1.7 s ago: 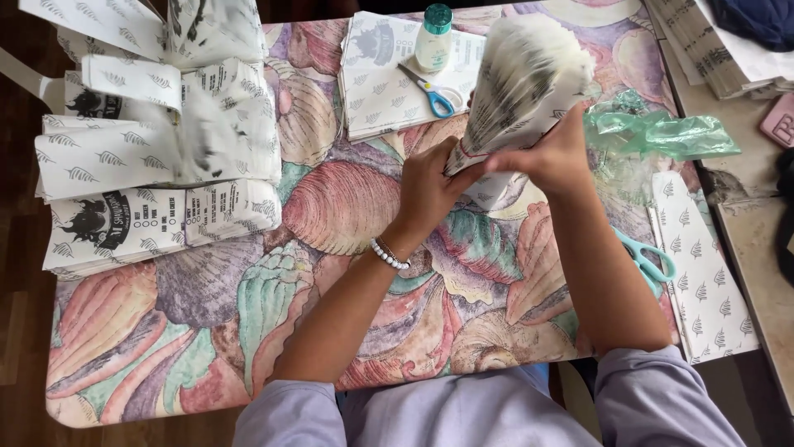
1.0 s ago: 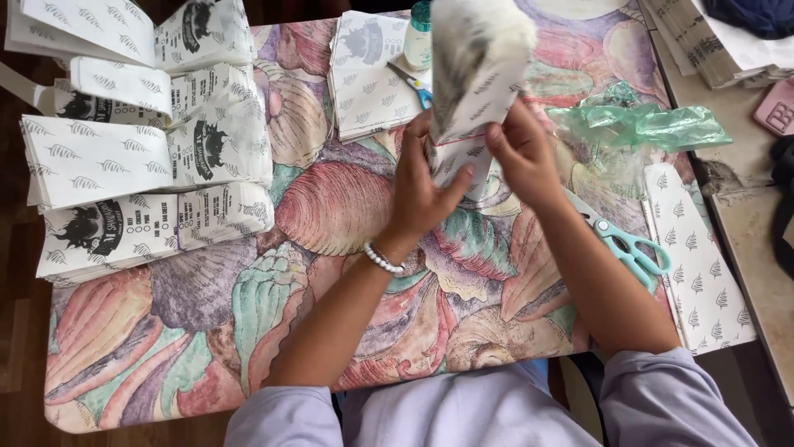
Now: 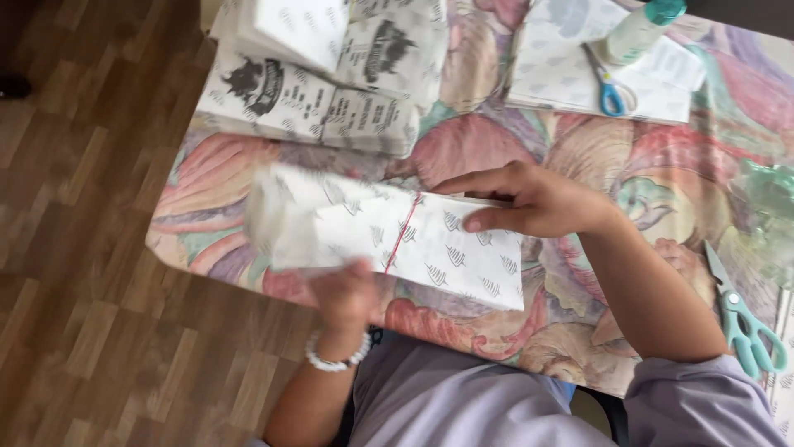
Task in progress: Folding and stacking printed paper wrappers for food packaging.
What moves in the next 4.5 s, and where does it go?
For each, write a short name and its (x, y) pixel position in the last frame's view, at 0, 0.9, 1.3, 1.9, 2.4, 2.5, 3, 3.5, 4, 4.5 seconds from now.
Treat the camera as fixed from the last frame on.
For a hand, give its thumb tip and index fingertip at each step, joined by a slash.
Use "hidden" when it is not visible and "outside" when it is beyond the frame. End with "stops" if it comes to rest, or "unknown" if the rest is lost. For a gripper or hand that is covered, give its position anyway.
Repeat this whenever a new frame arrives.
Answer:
bundle of folded wrappers with red rubber band: (402, 233) (318, 205) (319, 213) (318, 182) (334, 201) (343, 214) (280, 167) (290, 266) (307, 193) (308, 177)
left hand: (330, 241)/(326, 210) (307, 221)/(288, 207) (290, 204)/(250, 205) (237, 190)/(187, 166) (254, 213)/(186, 181) (277, 232)/(211, 174) (324, 196)/(271, 164) (296, 219)/(252, 203) (220, 175)/(185, 164) (244, 165)/(212, 139)
right hand: (470, 228)/(436, 192) (372, 200)/(374, 80) (366, 207)/(351, 182) (371, 219)/(358, 159) (393, 223)/(373, 175) (409, 227)/(376, 188) (378, 229)/(402, 115) (350, 241)/(329, 197) (382, 195)/(373, 159) (364, 237)/(366, 197)

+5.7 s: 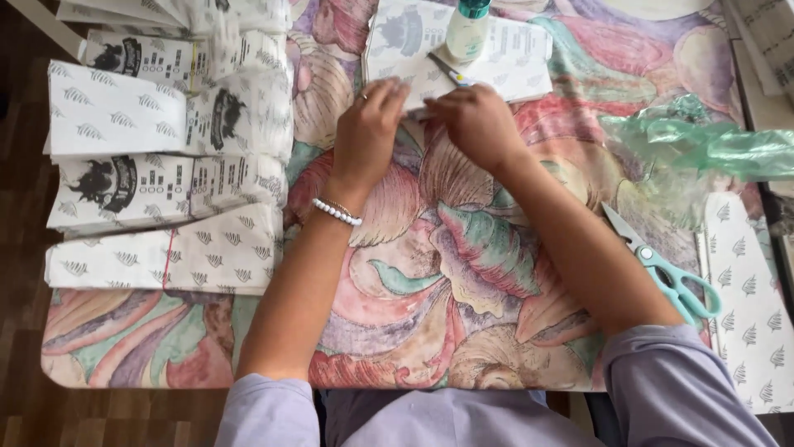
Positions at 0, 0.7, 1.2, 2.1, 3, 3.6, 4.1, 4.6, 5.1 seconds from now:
small blue-handled scissors: (453, 75) (453, 75) hidden hidden (618, 85) (657, 94) (692, 103) stops
glue bottle with teal cap: (468, 31) (468, 31) (468, 31) (468, 31) (468, 31) (468, 31) (468, 31) (452, 44) (493, 30)
green plastic bag: (701, 143) (701, 143) (701, 143) (701, 143) (701, 143) (698, 111) (722, 63) (716, 104) (716, 104)
thin sheaf of printed wrapper sheets: (447, 56) (442, 59) (442, 54) (425, 61) (426, 94) (419, 96) (417, 98) (424, 95) (355, 135)
left hand: (396, 113)/(403, 88) (402, 99)/(397, 115) (401, 109)/(389, 83) (351, 58)/(357, 76) (377, 83)/(368, 94) (377, 84)/(370, 93) (378, 84)/(370, 92) (390, 75)/(385, 72) (329, 117)/(326, 114)
right hand: (432, 111)/(418, 110) (430, 104)/(420, 99) (430, 84)/(434, 79) (427, 97)/(445, 33) (620, 82)/(617, 77) (678, 123)/(680, 116) (703, 71)/(710, 61) (427, 75)/outside (491, 32)/outside

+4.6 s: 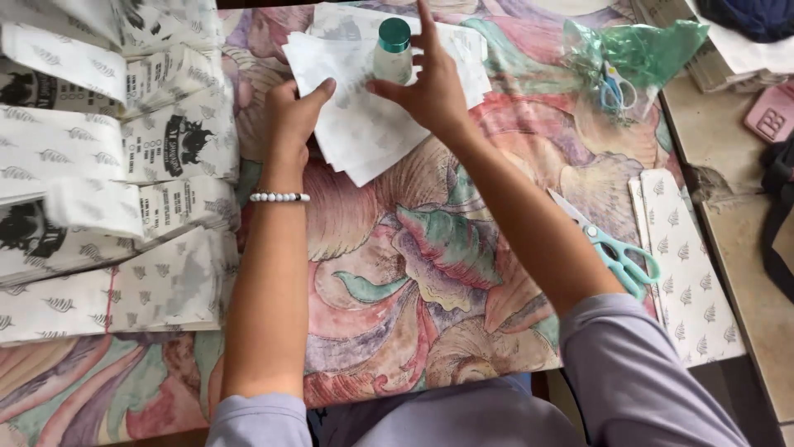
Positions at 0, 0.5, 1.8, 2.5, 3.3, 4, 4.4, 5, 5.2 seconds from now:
glue bottle with teal cap: (393, 56) (430, 40) (430, 40) hidden hidden hidden hidden hidden hidden
thin sheaf of printed wrapper sheets: (372, 106) (302, 157) (486, 253) (455, 274) (459, 268) (471, 244) (495, 224) (470, 264) (479, 252)
left hand: (336, 90)/(330, 87) (276, 144)/(273, 140) (427, 221)/(425, 195) (404, 268)/(387, 243) (372, 270)/(370, 236) (393, 252)/(380, 228) (394, 259)/(386, 236) (380, 264)/(378, 251) (383, 273)/(373, 261)
right hand: (373, 88)/(427, 4) (429, 45)/outside (560, 237)/(575, 187) (511, 264)/(554, 204) (542, 257)/(554, 254) (530, 253)/(584, 207) (527, 249)/(596, 198) (534, 249)/(589, 210) (531, 258)/(594, 220)

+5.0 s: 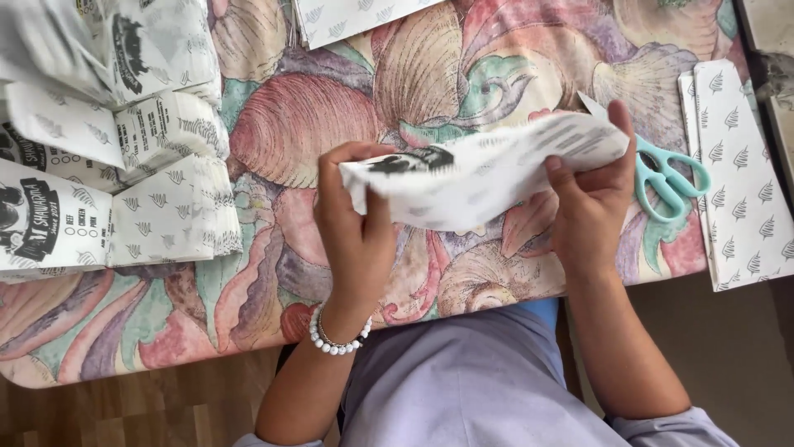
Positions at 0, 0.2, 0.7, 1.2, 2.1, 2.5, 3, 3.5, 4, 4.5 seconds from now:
thin sheaf of printed wrapper sheets: (478, 174) (487, 157) (478, 166) (462, 151) (451, 157) (474, 182) (483, 183) (477, 187) (463, 171) (437, 177)
left hand: (370, 172)/(366, 157) (372, 181)/(361, 169) (370, 187)/(360, 182) (367, 180)/(342, 168) (353, 186)/(334, 176) (387, 206)/(361, 194) (396, 215)/(357, 197) (397, 211)/(369, 194) (385, 200)/(369, 187) (361, 206)/(364, 194)
right hand: (554, 158)/(623, 105) (550, 167)/(629, 114) (538, 177)/(587, 127) (545, 165)/(656, 105) (537, 175)/(595, 85) (532, 179)/(571, 135) (537, 178)/(577, 144) (548, 170)/(633, 114) (529, 167)/(597, 108) (496, 127)/(498, 120)

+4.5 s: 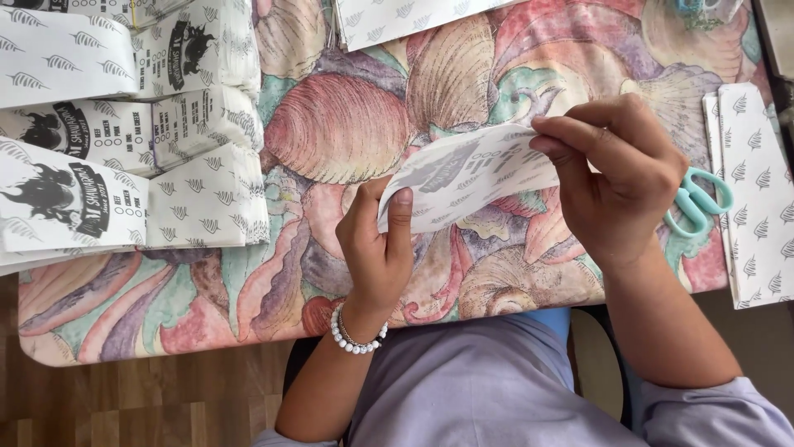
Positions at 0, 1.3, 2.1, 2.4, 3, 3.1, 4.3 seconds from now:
thin sheaf of printed wrapper sheets: (478, 171) (486, 220) (487, 220) (502, 212) (500, 224) stops
left hand: (401, 195)/(402, 185) (406, 152)/(404, 160) (379, 157)/(381, 168) (394, 172)/(428, 157) (411, 191)/(431, 155) (409, 191)/(431, 154) (421, 200)/(447, 154)
right hand: (540, 125)/(543, 118) (476, 153)/(472, 153) (470, 160)/(459, 163) (469, 158)/(459, 168) (566, 151)/(522, 146) (564, 156)/(517, 145) (578, 173)/(560, 158)

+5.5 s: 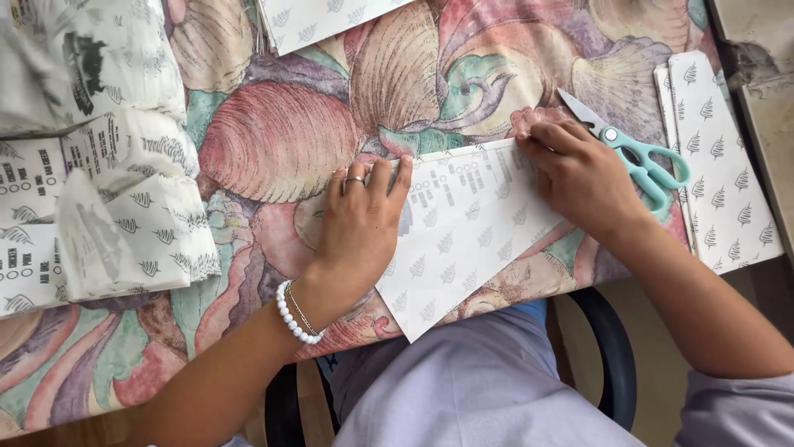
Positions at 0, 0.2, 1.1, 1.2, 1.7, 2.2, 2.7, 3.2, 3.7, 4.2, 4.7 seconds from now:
thin sheaf of printed wrapper sheets: (465, 221) (458, 228) (487, 122) (493, 122) (490, 196) (466, 159) (484, 178) (480, 181) (481, 178) (480, 178) (486, 175)
left hand: (384, 203)/(405, 162) (443, 179)/(434, 140) (420, 157)/(414, 146) (413, 168)/(405, 163) (394, 175)/(381, 157) (359, 178)/(367, 166) (389, 250)/(394, 240) (390, 252)/(394, 243) (388, 250)/(395, 242) (381, 255)/(391, 243) (379, 257)/(391, 244)
right hand: (542, 156)/(524, 150) (541, 152)/(520, 148) (523, 143)/(544, 99) (528, 138)/(548, 102) (457, 153)/(441, 139) (434, 264)/(422, 251) (436, 267)/(424, 251) (451, 232)/(445, 230) (458, 231)/(453, 229) (483, 221)/(476, 215) (503, 221)/(486, 212)

